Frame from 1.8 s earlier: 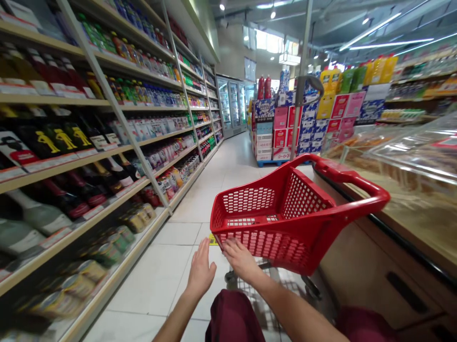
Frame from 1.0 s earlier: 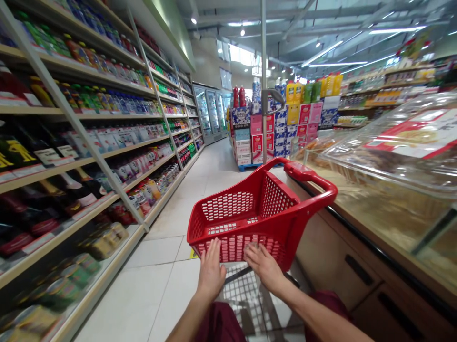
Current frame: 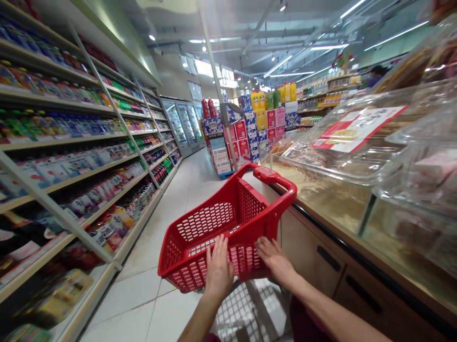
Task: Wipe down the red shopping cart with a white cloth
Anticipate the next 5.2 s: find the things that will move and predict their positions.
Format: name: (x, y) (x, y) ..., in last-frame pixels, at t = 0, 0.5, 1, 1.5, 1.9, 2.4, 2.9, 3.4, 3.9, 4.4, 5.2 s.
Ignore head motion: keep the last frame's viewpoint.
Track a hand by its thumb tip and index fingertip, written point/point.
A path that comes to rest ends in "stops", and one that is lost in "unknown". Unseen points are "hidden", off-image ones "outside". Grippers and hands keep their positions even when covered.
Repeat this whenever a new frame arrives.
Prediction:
white cloth: (260, 243) (277, 204) (280, 183) (289, 185) (280, 189) (256, 210) (271, 196) (257, 222) (229, 238) (193, 257) (187, 263)
left hand: (224, 262)/(226, 238) (223, 259)/(225, 234) (224, 260)/(225, 235) (224, 262)/(225, 236) (224, 262)/(225, 237) (224, 263)/(225, 237) (225, 264)/(225, 238) (255, 229)/(252, 212) (222, 243)/(226, 229) (190, 259)/(194, 246) (183, 268)/(189, 251)
right hand: (263, 251)/(254, 245) (282, 206)/(272, 199) (284, 193)/(274, 186) (286, 198)/(278, 192) (280, 204)/(270, 197) (265, 214)/(255, 210) (268, 210)/(259, 203) (257, 216)/(252, 200) (253, 221)/(248, 212) (253, 225)/(248, 218) (257, 229)/(250, 222)

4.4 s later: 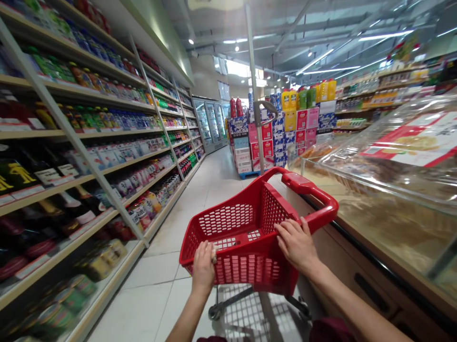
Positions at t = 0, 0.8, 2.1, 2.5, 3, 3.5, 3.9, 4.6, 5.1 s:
red shopping cart: (246, 236) (247, 242) (245, 240) (245, 239) (244, 238) (243, 240) (238, 241) (244, 238) (243, 234)
white cloth: (213, 254) (207, 258) (196, 263) (227, 254) (243, 247) (237, 251) (263, 243) (214, 257) (210, 256)
left hand: (211, 255)/(215, 243) (203, 262)/(209, 247) (197, 265)/(201, 249) (221, 261)/(225, 244) (241, 252)/(246, 237) (232, 255)/(238, 240) (254, 247)/(260, 232) (209, 262)/(216, 247) (208, 260)/(215, 246)
right hand: (279, 234)/(273, 225) (284, 239)/(275, 230) (283, 239)/(276, 227) (291, 233)/(287, 220) (296, 232)/(287, 219) (296, 236)/(286, 220) (293, 238)/(283, 221) (294, 235)/(286, 219) (285, 232)/(275, 217)

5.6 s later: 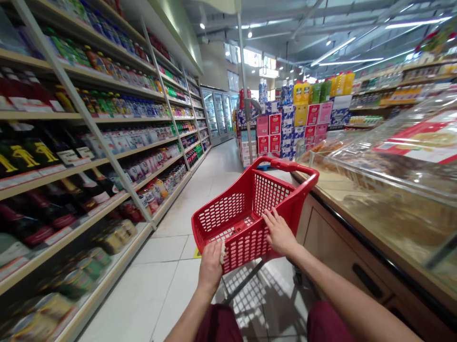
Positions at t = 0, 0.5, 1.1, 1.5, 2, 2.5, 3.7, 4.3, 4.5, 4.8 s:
red shopping cart: (248, 217) (243, 215) (244, 218) (248, 218) (254, 224) (254, 224) (260, 223) (265, 221) stops
white cloth: (222, 251) (251, 251) (246, 252) (251, 252) (252, 260) (266, 282) (297, 248) (253, 259) (266, 283) (280, 285)
left hand: (216, 255)/(223, 242) (249, 266)/(256, 251) (235, 262)/(242, 250) (245, 263)/(252, 252) (255, 262)/(253, 248) (253, 268)/(264, 263) (233, 266)/(246, 250) (237, 267)/(248, 250) stops
right hand: (270, 235)/(262, 216) (266, 236)/(254, 224) (273, 238)/(265, 227) (282, 245)/(271, 227) (276, 273)/(267, 244) (270, 288)/(260, 265) (292, 260)/(284, 243) (264, 282)/(254, 272) (271, 292)/(259, 281) (283, 291)/(271, 281)

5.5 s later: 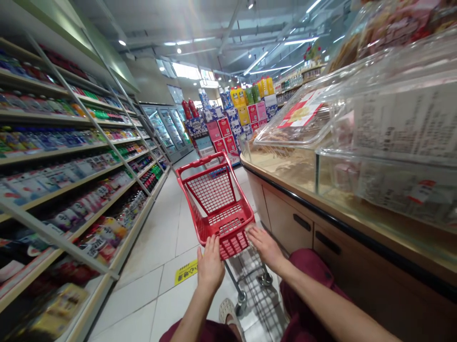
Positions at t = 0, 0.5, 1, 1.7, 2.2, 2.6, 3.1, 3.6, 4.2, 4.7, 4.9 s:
white cloth: (250, 231) (258, 240) (243, 232) (222, 255) (233, 230) (253, 234) (235, 230) (226, 232) (248, 217) (232, 230) (252, 220)
left hand: (215, 261)/(217, 238) (214, 261)/(218, 238) (202, 260)/(208, 240) (199, 262)/(206, 237) (204, 256)/(214, 242) (208, 254)/(215, 245) (206, 263)/(215, 243) (206, 264)/(216, 242) (209, 267)/(218, 242) (212, 268)/(221, 242) (212, 269)/(220, 242)
right hand: (259, 243)/(247, 238) (263, 245)/(251, 237) (253, 250)/(241, 241) (227, 268)/(218, 264) (245, 254)/(234, 249) (266, 250)/(251, 242) (243, 238)/(232, 232) (240, 239)/(229, 232) (251, 232)/(240, 221) (247, 240)/(235, 229) (254, 232)/(243, 220)

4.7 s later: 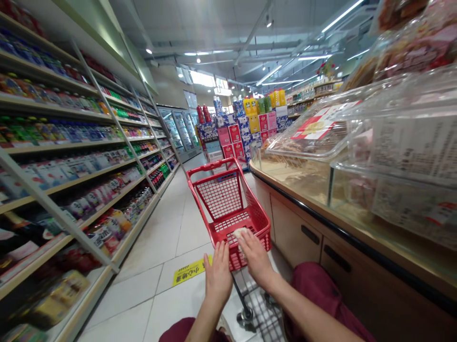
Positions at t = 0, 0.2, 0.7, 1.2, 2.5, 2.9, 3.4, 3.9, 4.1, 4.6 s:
white cloth: (241, 234) (261, 226) (251, 228) (241, 232) (255, 228) (258, 225) (262, 224) (247, 231) (244, 233) (255, 228)
right hand: (255, 245)/(243, 233) (262, 238)/(252, 225) (257, 243)/(247, 228) (254, 244)/(242, 230) (261, 242)/(250, 227) (265, 239)/(254, 226) (264, 241)/(255, 227) (253, 248)/(242, 235) (254, 246)/(243, 233) (256, 244)/(246, 231)

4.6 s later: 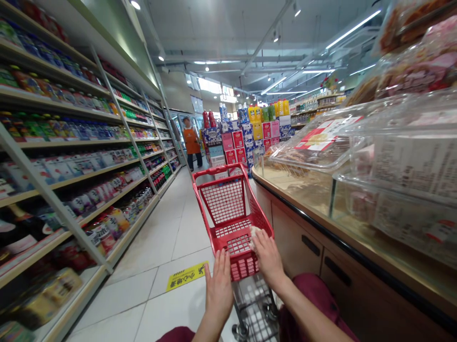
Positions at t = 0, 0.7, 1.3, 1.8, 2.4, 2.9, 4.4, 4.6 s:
red shopping cart: (231, 220) (231, 220) (229, 219) (226, 223) (209, 235) (204, 241) (219, 240) (216, 243)
white cloth: (254, 235) (252, 237) (253, 235) (267, 221) (262, 228) (261, 224) (240, 228) (231, 229)
left hand: (219, 284)/(229, 253) (219, 284)/(229, 253) (218, 254)/(221, 257) (242, 258)/(245, 254) (207, 252)/(211, 232) (209, 261)/(210, 236) (203, 257)/(203, 233) (183, 258)/(184, 235)
right hand: (255, 252)/(246, 238) (259, 246)/(248, 237) (263, 248)/(252, 236) (273, 230)/(264, 221) (270, 240)/(259, 229) (261, 234)/(252, 222) (252, 238)/(241, 226) (237, 237)/(228, 225)

